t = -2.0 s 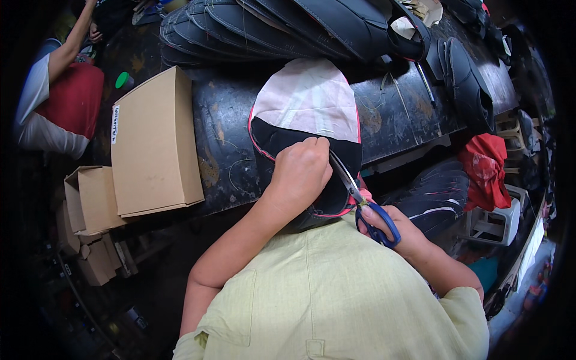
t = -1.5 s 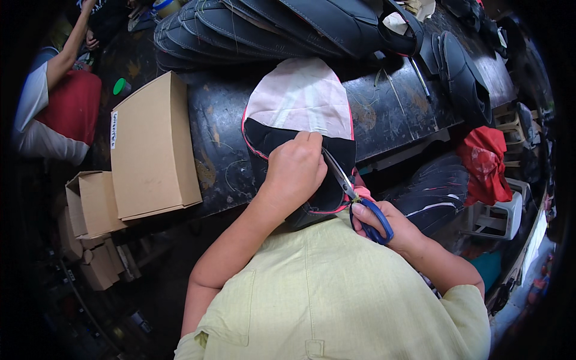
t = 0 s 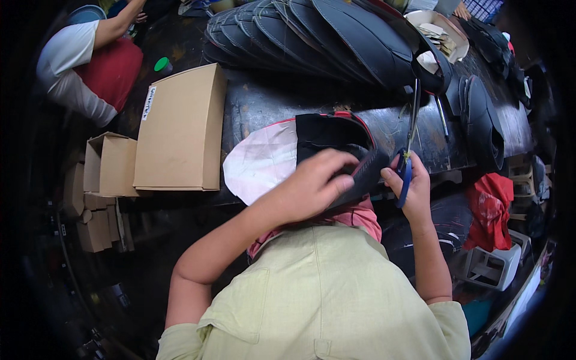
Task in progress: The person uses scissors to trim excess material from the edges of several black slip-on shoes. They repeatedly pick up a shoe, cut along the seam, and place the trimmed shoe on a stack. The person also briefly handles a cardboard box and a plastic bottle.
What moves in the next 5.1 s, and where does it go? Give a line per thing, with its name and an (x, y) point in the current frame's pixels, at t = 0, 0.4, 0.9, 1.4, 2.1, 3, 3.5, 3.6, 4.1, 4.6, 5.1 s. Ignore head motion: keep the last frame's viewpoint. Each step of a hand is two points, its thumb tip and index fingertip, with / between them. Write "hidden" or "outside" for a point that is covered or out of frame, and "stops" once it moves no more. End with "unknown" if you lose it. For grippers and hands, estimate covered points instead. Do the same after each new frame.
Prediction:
black slip-on shoe upper: (304, 157) (309, 169) (304, 180) (301, 184) (301, 183) (304, 178) (309, 137) (310, 140) (313, 143) (312, 146) (305, 149)
blue-handled scissors: (408, 151) (395, 145) (412, 193) (361, 173) (351, 164) (356, 169) (347, 180) (366, 202) (357, 218) (361, 222) (340, 197)
left hand: (344, 185)/(354, 165) (322, 154)/(323, 143) (318, 170)/(321, 162) (314, 168)/(316, 161) (317, 165)/(315, 160) (261, 246)/(259, 243) (266, 159)/(256, 139) (267, 154)/(256, 129) (294, 167)/(299, 161) (298, 165)/(300, 157) (295, 176)/(300, 168)
right hand: (379, 172)/(393, 168) (372, 169)/(388, 162) (416, 209)/(428, 194) (388, 194)/(391, 171) (381, 182)/(380, 165) (383, 189)/(386, 171) (372, 204)/(378, 192) (370, 209)/(377, 199) (358, 228)/(361, 231) (350, 230)/(349, 227) (371, 207)/(344, 218)

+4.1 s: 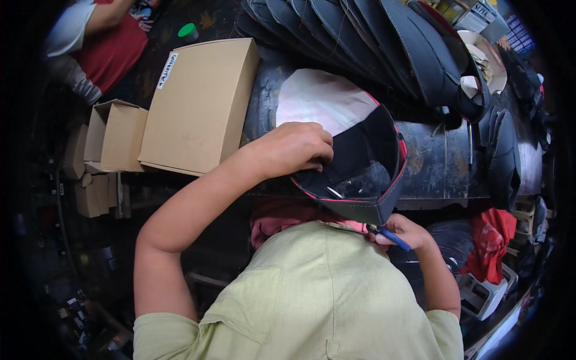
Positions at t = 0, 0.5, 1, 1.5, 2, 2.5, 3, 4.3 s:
black slip-on shoe upper: (344, 144) (341, 147) (334, 149) (331, 150) (331, 149) (333, 149) (340, 149) (354, 145)
blue-handled scissors: (371, 228) (374, 233) (357, 203) (354, 193) (359, 199) (363, 204) (365, 188) (444, 224)
left hand: (319, 166)/(326, 160) (323, 163)/(327, 156) (318, 174)/(326, 168) (316, 178)/(324, 174) (315, 180)/(323, 176) (319, 169)/(321, 162) (312, 143)/(313, 138) (327, 193)/(335, 187)
right hand: (371, 238)/(371, 240) (363, 240)/(360, 235) (387, 220)/(357, 224) (372, 215)/(364, 231) (371, 221)/(368, 231) (368, 220)/(366, 226) (372, 212)/(379, 199) (438, 234)/(437, 240)

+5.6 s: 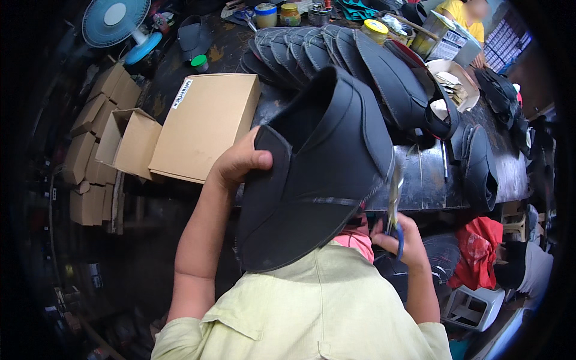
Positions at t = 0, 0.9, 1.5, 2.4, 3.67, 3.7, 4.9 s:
black slip-on shoe upper: (317, 171) (324, 232) (332, 217) (330, 217) (331, 217) (331, 217) (325, 183)
blue-handled scissors: (393, 216) (365, 225) (355, 211) (355, 212) (384, 248) (384, 248) (397, 172)
left hand: (276, 159)/(295, 132) (336, 230)/(326, 170) (339, 211)/(322, 166) (339, 206)/(320, 172) (338, 204)/(323, 172) (338, 203)/(323, 172) (318, 164)/(302, 141)
right hand: (370, 240)/(377, 232) (367, 280)/(359, 254) (353, 265)/(352, 249) (365, 260)/(363, 242) (371, 263)/(368, 250) (372, 264)/(368, 250) (401, 191)/(412, 179)

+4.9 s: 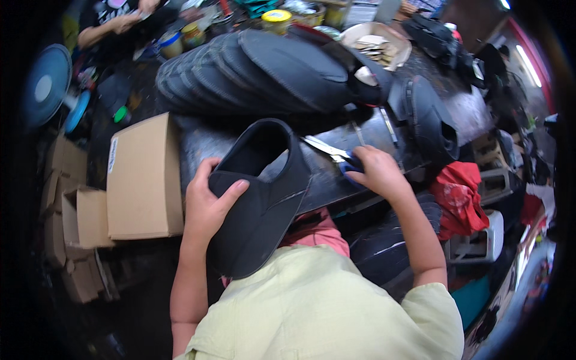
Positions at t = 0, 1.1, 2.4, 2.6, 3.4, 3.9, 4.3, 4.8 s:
black slip-on shoe upper: (261, 198) (434, 120) (435, 110) (433, 119) stops
left hand: (245, 183)/(224, 165) (239, 179)/(229, 157) (243, 183)/(234, 161) (243, 183)/(234, 161) (250, 181)/(238, 160) (247, 181)/(236, 159) (255, 181)/(242, 159) (261, 196)/(247, 171)
right hand: (350, 173)/(358, 158) (439, 147)/(445, 143) (428, 133)/(435, 128) (369, 163)/(371, 153) (344, 171)/(351, 155) (344, 171)/(350, 154) (350, 170)/(355, 155) (361, 163)/(361, 147)

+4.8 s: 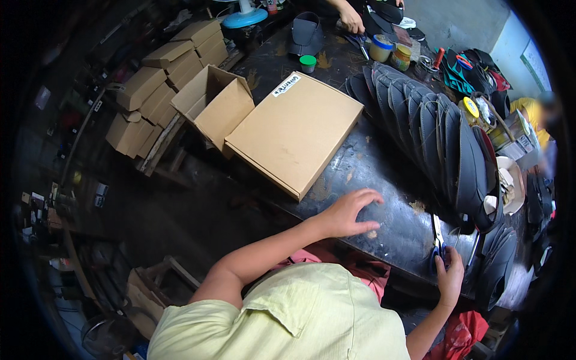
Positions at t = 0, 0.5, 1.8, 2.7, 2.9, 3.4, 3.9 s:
flat cardboard box with white label: (294, 132) (294, 132) (290, 122) (296, 115) (289, 114) (249, 94) (244, 84)
small cardboard box with flaps: (214, 106) (214, 106) (208, 110) (213, 108) (210, 110) (159, 119) (155, 112)
left hand: (377, 228)/(381, 201) (256, 185)/(253, 183) (213, 129)/(163, 107) (226, 149)/(175, 112) (220, 141)/(172, 119) (181, 142)/(128, 143) (183, 144)/(119, 143)
right hand: (440, 260)/(448, 249) (378, 209)/(386, 186) (335, 182)/(337, 139) (347, 167)/(350, 133) (345, 164)/(343, 132) (286, 142)/(280, 117) (268, 135)/(265, 105)

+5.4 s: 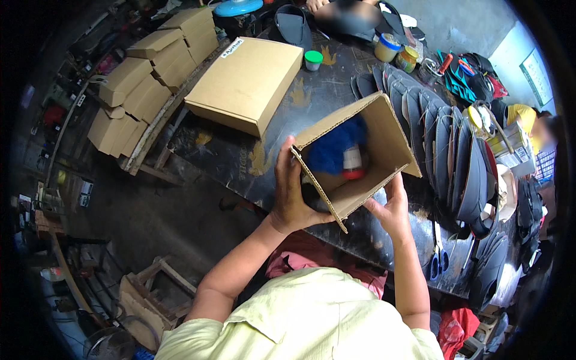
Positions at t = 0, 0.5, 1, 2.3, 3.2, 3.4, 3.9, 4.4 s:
small cardboard box with flaps: (351, 160) (339, 121) (345, 136) (338, 136) (335, 130) (337, 128) (330, 134) (340, 134)
left hand: (344, 217)/(300, 148) (346, 187)/(288, 114) (313, 60)/(325, 41) (321, 168)/(334, 153) (311, 127)/(307, 100) (321, 132)/(308, 91) (351, 178)/(311, 108) (347, 179)/(336, 120)
right hand: (357, 200)/(381, 160) (368, 174)/(382, 152) (364, 182)/(379, 158) (362, 179)/(377, 156) (347, 154)/(345, 140) (376, 145)/(398, 119) (354, 163)/(354, 134) (362, 158)/(366, 130)

